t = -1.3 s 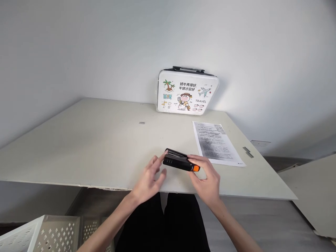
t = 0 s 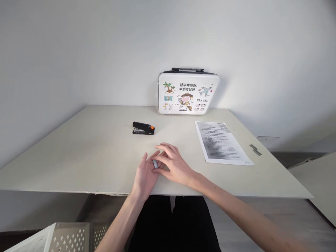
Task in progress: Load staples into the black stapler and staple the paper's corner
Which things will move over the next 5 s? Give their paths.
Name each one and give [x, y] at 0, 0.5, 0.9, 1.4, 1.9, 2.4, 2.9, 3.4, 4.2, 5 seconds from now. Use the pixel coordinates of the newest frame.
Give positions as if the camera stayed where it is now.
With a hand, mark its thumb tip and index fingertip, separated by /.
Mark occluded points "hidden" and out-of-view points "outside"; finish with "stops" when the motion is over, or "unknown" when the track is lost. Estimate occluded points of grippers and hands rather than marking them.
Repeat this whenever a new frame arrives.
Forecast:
silver staple strip: [155, 164] [249, 159] [263, 154] [266, 159] stops
left hand: [149, 151]/[161, 151] [160, 155]/[162, 155] [157, 157]/[157, 157] [151, 155]/[153, 156] [150, 155]/[152, 155] [151, 156]/[153, 156] [152, 158]/[154, 158] [153, 161]/[155, 161] [152, 162]/[154, 163] [151, 163]/[154, 163]
right hand: [154, 171]/[151, 161] [240, 156]/[242, 152] [260, 153]/[265, 151] [209, 168]/[207, 168] [209, 168]/[208, 170] [210, 168]/[209, 169] [211, 168]/[208, 170] [216, 166]/[212, 164] [224, 162]/[223, 151] [224, 163]/[222, 152]

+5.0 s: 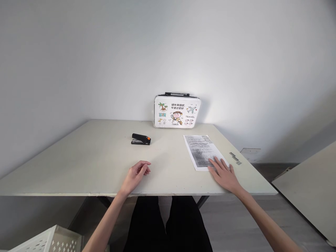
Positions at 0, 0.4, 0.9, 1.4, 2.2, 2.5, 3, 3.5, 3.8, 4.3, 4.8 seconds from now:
printed paper: [204, 151] [204, 151] [204, 152] [198, 157] [138, 176] [132, 170] stops
left hand: [148, 165]/[150, 167] [148, 165]/[150, 167] [149, 164]/[151, 166] [149, 164]/[151, 166] [134, 169]/[138, 160] [126, 161]/[128, 153] [117, 155]/[117, 154] [115, 156]/[116, 156] stops
right hand: [210, 168]/[209, 160] [210, 168]/[209, 160] [211, 167]/[209, 161] [207, 174]/[204, 166] [199, 174]/[191, 171] [204, 166]/[198, 171] [206, 163]/[203, 169] [207, 163]/[204, 168] stops

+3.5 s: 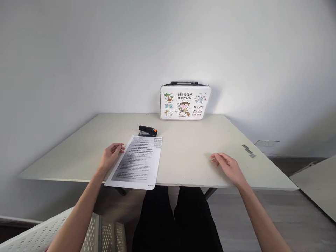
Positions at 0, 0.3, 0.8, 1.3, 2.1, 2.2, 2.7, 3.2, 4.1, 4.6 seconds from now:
black stapler with orange button: [148, 131] [148, 131] [148, 131] [148, 131] [148, 131] [148, 131] [149, 128] [188, 154] [198, 160] [198, 160]
left hand: [123, 146]/[123, 146] [123, 147]/[124, 147] [123, 148]/[124, 148] [123, 148]/[125, 148] [132, 137]/[134, 136] [141, 133]/[141, 129] [146, 128]/[147, 126] [186, 155]/[185, 151] [188, 165]/[187, 159] [188, 162]/[185, 161]

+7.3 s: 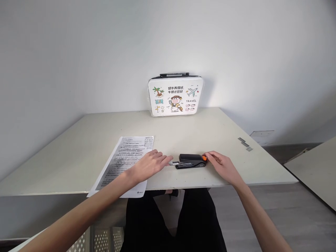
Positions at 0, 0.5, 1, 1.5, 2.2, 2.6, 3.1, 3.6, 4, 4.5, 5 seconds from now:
printed paper: [126, 165] [126, 165] [126, 165] [126, 165] [126, 165] [126, 167] [143, 177] [152, 189] [155, 187] [162, 192] [165, 191]
left hand: [168, 161]/[170, 160] [172, 165]/[171, 160] [166, 163]/[165, 165] [178, 163]/[174, 160] [176, 163]/[169, 161] [133, 208]/[139, 174] [149, 208]/[159, 186] [166, 248]/[172, 203] [171, 173]/[175, 154] [181, 172]/[182, 154] [183, 171]/[183, 153]
right hand: [207, 154]/[204, 160] [207, 154]/[203, 159] [201, 163]/[199, 158] [200, 165]/[199, 158] [200, 166]/[199, 159] [201, 167]/[199, 160] [200, 168]/[199, 160] [200, 167]/[199, 160] [198, 149]/[198, 150] [175, 145]/[178, 154] [173, 148]/[173, 150]

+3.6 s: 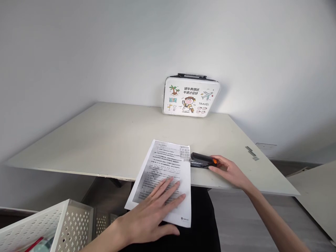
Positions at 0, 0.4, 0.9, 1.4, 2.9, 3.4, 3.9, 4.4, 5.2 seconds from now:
black stapler with orange button: [202, 160] [202, 161] [199, 160] [198, 160] hidden [210, 158] [212, 158] [203, 160] [202, 160]
printed paper: [164, 178] [164, 179] [170, 184] [174, 184] [176, 183] [175, 181] [175, 182] [165, 183] [159, 179]
left hand: [176, 233]/[185, 194] [183, 167]/[186, 151] [192, 168]/[192, 152] [194, 167]/[193, 151] [197, 167]/[194, 150] [193, 166]/[193, 148] [193, 167]/[193, 147] [186, 166]/[185, 147] [179, 157]/[180, 147]
right hand: [210, 166]/[208, 160] [211, 148]/[208, 150] [189, 142]/[189, 150] [187, 144]/[185, 147] [185, 148]/[181, 148] [185, 149]/[182, 145] [184, 149]/[182, 148] [206, 162]/[203, 157] [208, 164]/[207, 159]

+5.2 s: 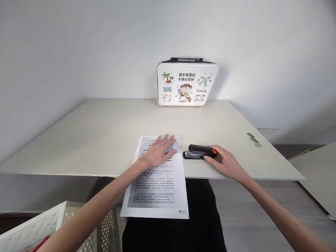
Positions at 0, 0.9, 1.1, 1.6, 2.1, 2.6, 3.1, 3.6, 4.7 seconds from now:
black stapler with orange button: [200, 152] [200, 151] [200, 152] [206, 153] [208, 150] stops
printed paper: [157, 174] [157, 175] [158, 175] [164, 166] stops
left hand: [176, 150]/[177, 140] [136, 173]/[142, 155] [136, 178]/[143, 160] [146, 174]/[149, 156] [148, 172]/[149, 153] unknown
right hand: [207, 156]/[206, 150] [206, 156]/[206, 151] [206, 156]/[206, 151] [210, 158]/[212, 154] [212, 155]/[215, 152] stops

